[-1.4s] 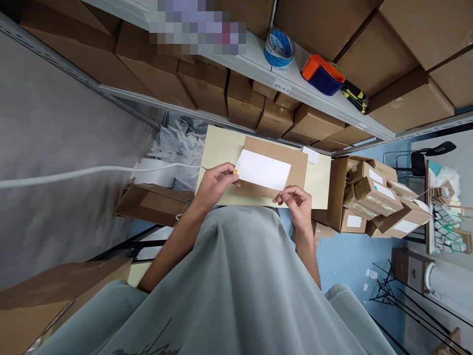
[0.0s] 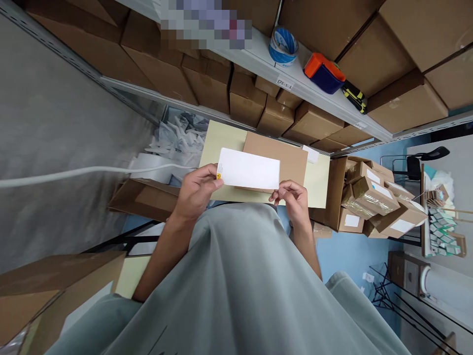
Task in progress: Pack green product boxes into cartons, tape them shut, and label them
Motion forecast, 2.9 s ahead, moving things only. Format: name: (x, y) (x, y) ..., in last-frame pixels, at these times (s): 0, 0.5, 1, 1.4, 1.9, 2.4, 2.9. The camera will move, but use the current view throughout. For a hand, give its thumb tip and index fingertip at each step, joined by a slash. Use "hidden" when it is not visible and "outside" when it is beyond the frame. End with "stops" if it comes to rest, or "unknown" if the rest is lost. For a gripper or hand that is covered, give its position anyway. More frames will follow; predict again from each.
white adhesive label: (248, 170) (264, 175) (264, 188) (262, 182) (221, 160) (116, 192) (176, 172)
white label backing paper: hidden hidden hidden hidden (248, 161) (194, 97) hidden
left hand: (227, 179)/(217, 181) (246, 181)/(244, 177) (265, 190)/(264, 187) (258, 183)/(258, 188) (199, 158)/(208, 160) (89, 208)/(105, 201) (168, 171)/(181, 175)
right hand: (278, 188)/(278, 193) (275, 191)/(274, 196) (264, 190)/(265, 195) (261, 190)/(261, 194) (264, 171)/(264, 173) (180, 104)/(187, 109) (198, 128)/(208, 142)

